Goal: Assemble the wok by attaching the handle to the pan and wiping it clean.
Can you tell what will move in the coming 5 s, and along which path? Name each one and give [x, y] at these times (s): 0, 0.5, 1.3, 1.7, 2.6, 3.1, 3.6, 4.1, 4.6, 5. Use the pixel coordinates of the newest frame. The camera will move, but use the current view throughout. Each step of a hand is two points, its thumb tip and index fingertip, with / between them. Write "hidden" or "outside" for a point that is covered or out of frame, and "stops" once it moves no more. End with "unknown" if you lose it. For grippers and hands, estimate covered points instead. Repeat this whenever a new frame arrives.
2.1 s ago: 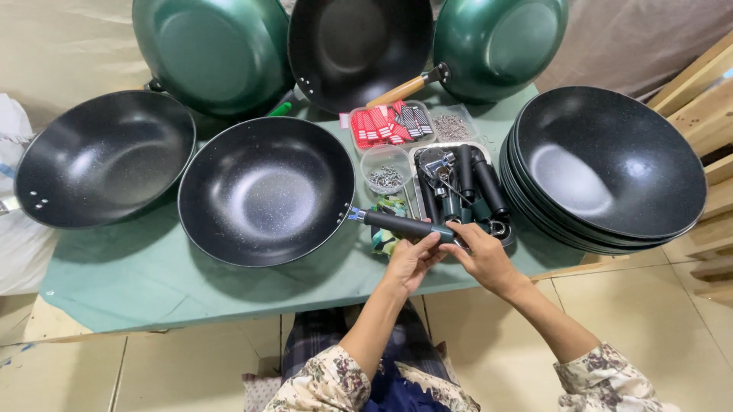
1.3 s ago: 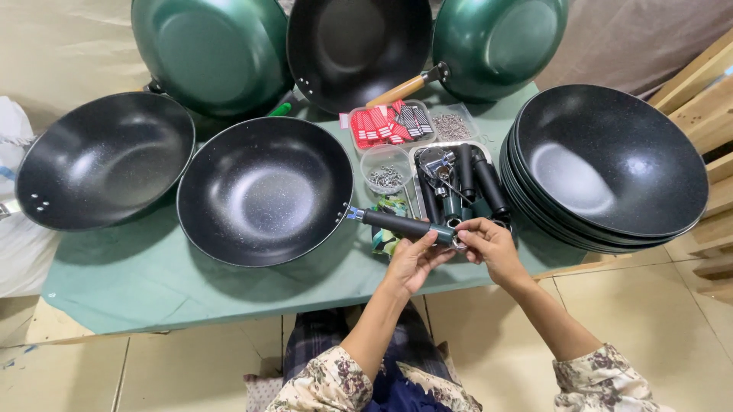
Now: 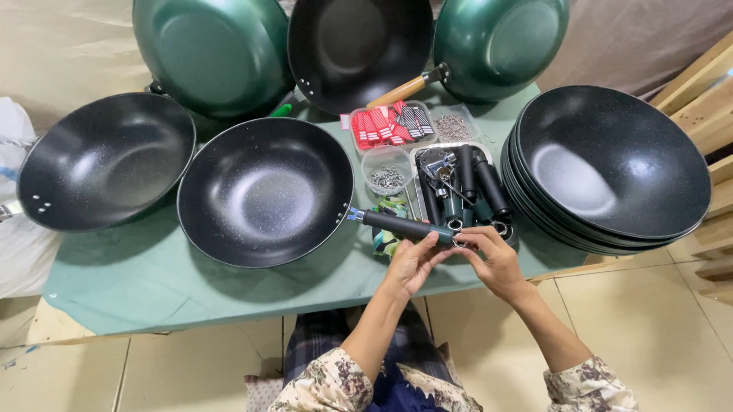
left hand: [437, 234]/[434, 222] [437, 234]/[433, 222] [437, 230]/[434, 226] [437, 229]/[433, 228] [436, 231]/[432, 230] [436, 229]/[431, 228] [437, 230]/[432, 231] [437, 230]/[434, 229] [398, 218]/[399, 217] [398, 218]/[401, 215]
right hand: [457, 248]/[456, 237] [459, 231]/[457, 229] [462, 230]/[461, 225] [456, 247]/[455, 235] [460, 231]/[460, 224] [451, 248]/[454, 234] [463, 245]/[451, 241] [461, 245]/[453, 240] [435, 243]/[441, 222] [434, 242]/[436, 221]

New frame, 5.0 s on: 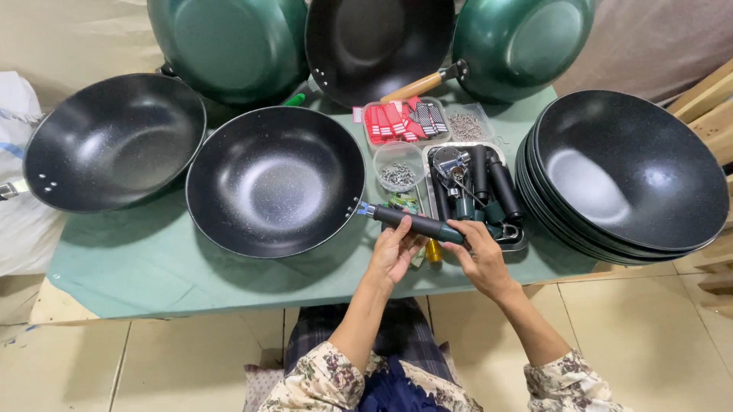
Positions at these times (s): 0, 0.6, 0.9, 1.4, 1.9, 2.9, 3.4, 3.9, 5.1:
white-backed paper tag: hidden hidden hidden hidden hidden hidden hidden [419, 116] [407, 131]
left hand: [410, 216]/[412, 212] [409, 217]/[410, 213] [409, 215]/[411, 215] [430, 245]/[434, 244] [405, 170]/[411, 162] [388, 137]/[386, 131] [408, 104]/[395, 101] [418, 121]/[422, 115] [405, 123]/[409, 109]
right hand: [446, 242]/[449, 220] [444, 241]/[447, 221] [444, 240]/[447, 220] [442, 242]/[444, 221] [432, 178]/[430, 172] [395, 127]/[406, 121] [406, 121]/[408, 119] [468, 135]/[466, 131] [467, 65]/[464, 67]

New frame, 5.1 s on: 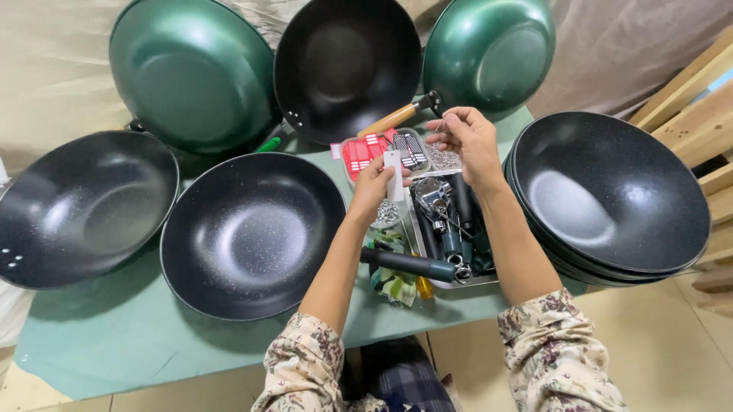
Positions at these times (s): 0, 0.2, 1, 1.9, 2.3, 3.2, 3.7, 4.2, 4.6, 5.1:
white-backed paper tag: [394, 175] [381, 203] [392, 298] [386, 282] [377, 274] [382, 292] [381, 291] [377, 288] stops
small metal ball chain: [442, 128] [442, 164] [414, 283] [415, 275] [417, 275] [413, 279] [415, 279] [407, 274] stops
left hand: [392, 169]/[395, 153] [379, 196]/[383, 181] [390, 288]/[398, 270] [382, 272]/[390, 257] [374, 266]/[379, 254] [402, 283]/[402, 270] [410, 287]/[407, 281] [400, 276]/[400, 276] stops
right hand: [449, 115]/[446, 116] [456, 153]/[450, 150] [435, 265]/[428, 260] [445, 247]/[439, 243] [442, 255]/[436, 249] [441, 261]/[435, 257] [436, 262]/[428, 259] [424, 264]/[418, 250] [412, 275]/[414, 246] [401, 284]/[410, 251]

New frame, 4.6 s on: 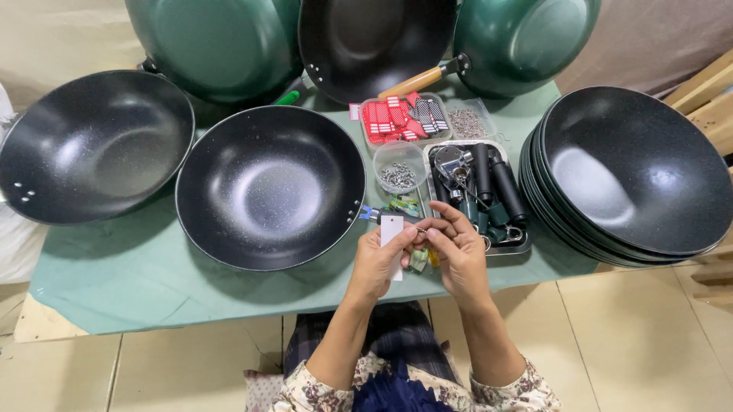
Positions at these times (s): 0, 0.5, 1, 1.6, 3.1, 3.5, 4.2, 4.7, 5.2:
white-backed paper tag: [392, 243] [390, 242] [396, 245] [395, 246] [396, 268] stops
small metal ball chain: [421, 232] [421, 232] [428, 236] [423, 239] [428, 255] [426, 257] [425, 260] [430, 250] [429, 248]
left hand: [417, 229]/[418, 230] [415, 228]/[414, 231] [424, 233]/[420, 237] [423, 232]/[419, 236] [425, 251]/[426, 255] [421, 249]/[423, 254] [424, 246]/[428, 249] [425, 248]/[427, 255] [431, 253]/[429, 250]
right hand: [431, 230]/[435, 202] [418, 239]/[430, 207] [434, 236]/[447, 202] [421, 248]/[438, 201] [433, 250]/[428, 242] [435, 254]/[434, 242] [430, 254]/[425, 248] [440, 242]/[436, 235] [433, 241]/[433, 238]

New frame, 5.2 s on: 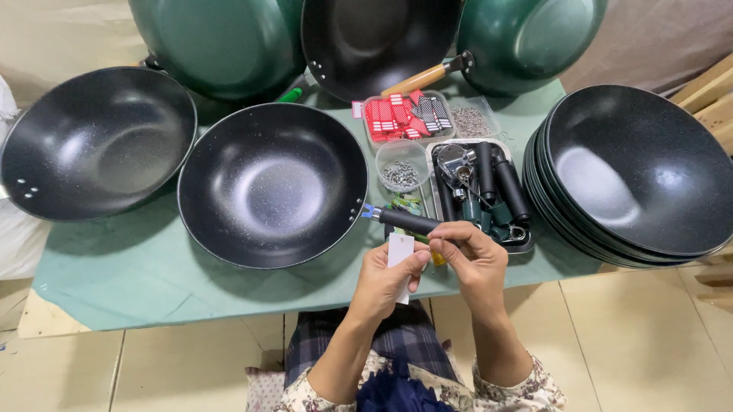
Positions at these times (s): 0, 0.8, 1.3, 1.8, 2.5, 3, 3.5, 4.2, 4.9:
white-backed paper tag: [400, 263] [401, 256] [401, 254] [399, 254] [401, 245] [439, 142] [451, 109] [439, 120] [431, 123]
small metal ball chain: [431, 247] [434, 240] [437, 232] [430, 238] [434, 235] [470, 136] [477, 108] hidden hidden
left hand: [433, 253]/[430, 249] [431, 249]/[432, 247] [433, 247]/[431, 244] [431, 247]/[427, 244] [432, 240]/[430, 237] [453, 152]/[452, 147] [458, 116]/[456, 114] [445, 124]/[436, 127] [437, 127]/[428, 131]
right hand: [435, 240]/[435, 237] [443, 228]/[444, 232] [437, 226]/[439, 230] [440, 240]/[432, 224] [441, 229]/[435, 230] [491, 125]/[488, 124] [487, 103]/[483, 102] [448, 138]/[455, 139] [442, 140]/[447, 141]

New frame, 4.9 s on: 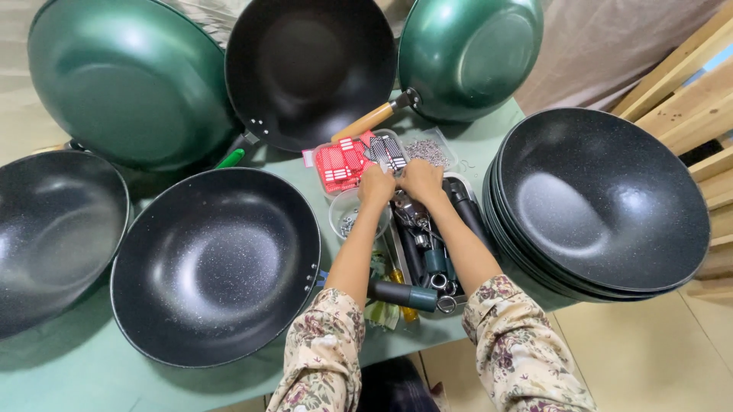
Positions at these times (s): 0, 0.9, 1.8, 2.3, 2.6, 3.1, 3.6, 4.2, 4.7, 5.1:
white-backed paper tag: [384, 166] [381, 200] [344, 372] [342, 386] [340, 387] [334, 380] [339, 372] [345, 361] [354, 363] [361, 368]
small metal ball chain: hidden [400, 185] [371, 359] [371, 364] [368, 366] [364, 365] [353, 358] [363, 353] stops
left hand: [389, 170]/[382, 173] [395, 178]/[402, 184] [364, 362]/[369, 353] [372, 382]/[372, 370] [373, 385]/[371, 369] [364, 375]/[360, 367] [368, 364]/[365, 369] [371, 350]/[370, 350] [343, 341]/[364, 325] [355, 347]/[376, 335]
right hand: [397, 183]/[402, 183] [391, 188]/[394, 185] [376, 352]/[372, 349] [379, 356]/[374, 354] [377, 358]/[372, 356] [370, 364]/[369, 361] [359, 376]/[354, 357] [370, 355]/[366, 345] [374, 352]/[372, 346] [366, 351]/[366, 346]

